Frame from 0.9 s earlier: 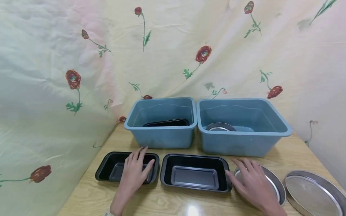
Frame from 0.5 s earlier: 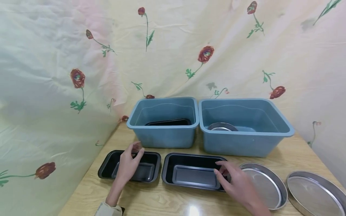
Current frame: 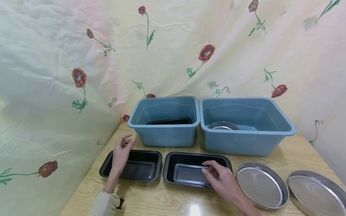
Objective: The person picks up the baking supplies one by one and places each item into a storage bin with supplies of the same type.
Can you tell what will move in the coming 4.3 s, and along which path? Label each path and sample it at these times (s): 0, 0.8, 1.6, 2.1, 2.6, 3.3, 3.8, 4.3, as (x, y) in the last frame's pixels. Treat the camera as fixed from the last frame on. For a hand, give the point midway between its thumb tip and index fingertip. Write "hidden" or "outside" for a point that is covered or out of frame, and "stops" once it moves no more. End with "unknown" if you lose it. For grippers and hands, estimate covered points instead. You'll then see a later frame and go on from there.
left hand: (138, 137) (132, 128) (133, 124) (134, 123) stops
right hand: (208, 168) (203, 169) (201, 169) (201, 170) (198, 169) (191, 169) (185, 167) (182, 165)

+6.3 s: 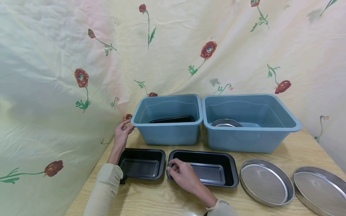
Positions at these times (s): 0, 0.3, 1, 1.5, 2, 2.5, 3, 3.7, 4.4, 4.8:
right hand: (173, 166) (171, 166) (168, 168) (166, 170) (163, 173) (164, 171) (165, 170) (167, 169) stops

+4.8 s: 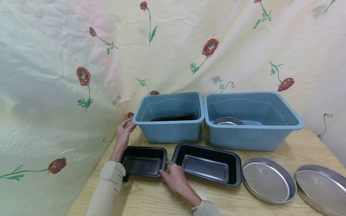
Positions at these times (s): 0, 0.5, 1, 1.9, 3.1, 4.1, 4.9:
black rectangular loaf pan: (137, 161) (137, 162) (138, 161) (139, 159) (144, 156) (148, 153) (152, 151)
right hand: (169, 166) (169, 166) (169, 166) (170, 161) (175, 157) (180, 154) (186, 152)

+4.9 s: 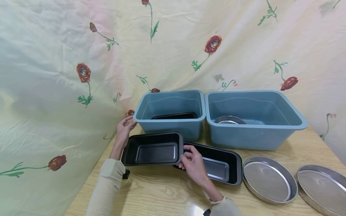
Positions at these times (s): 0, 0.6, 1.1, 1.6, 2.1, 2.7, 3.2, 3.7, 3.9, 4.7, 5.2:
black rectangular loaf pan: (153, 149) (157, 149) (160, 148) (162, 148) (164, 148) (165, 147) (165, 145) (166, 143) (166, 142) (169, 134) (170, 131)
right hand: (186, 151) (191, 151) (194, 150) (197, 150) (201, 149) (203, 149) (205, 148) (207, 145) (209, 144) (212, 136) (212, 132)

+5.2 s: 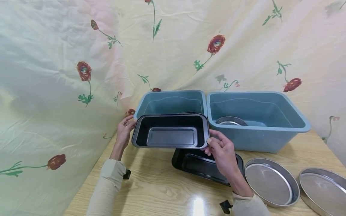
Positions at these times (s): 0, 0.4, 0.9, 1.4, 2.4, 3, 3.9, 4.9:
black rectangular loaf pan: (171, 131) (172, 129) (172, 126) (172, 123) (172, 114) (173, 109) (172, 107) (172, 105)
right hand: (214, 134) (214, 132) (215, 129) (214, 125) (213, 118) (213, 114) (211, 110) (207, 107)

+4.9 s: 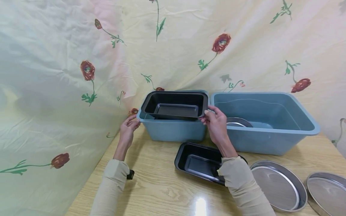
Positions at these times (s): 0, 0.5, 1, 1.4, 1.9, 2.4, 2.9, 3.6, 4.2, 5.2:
black rectangular loaf pan: (175, 105) (175, 104) (175, 104) (175, 116) stops
right hand: (211, 107) (210, 106) (208, 105) (202, 107) (206, 110) (211, 115) (213, 120) (218, 128) (223, 135) (232, 147)

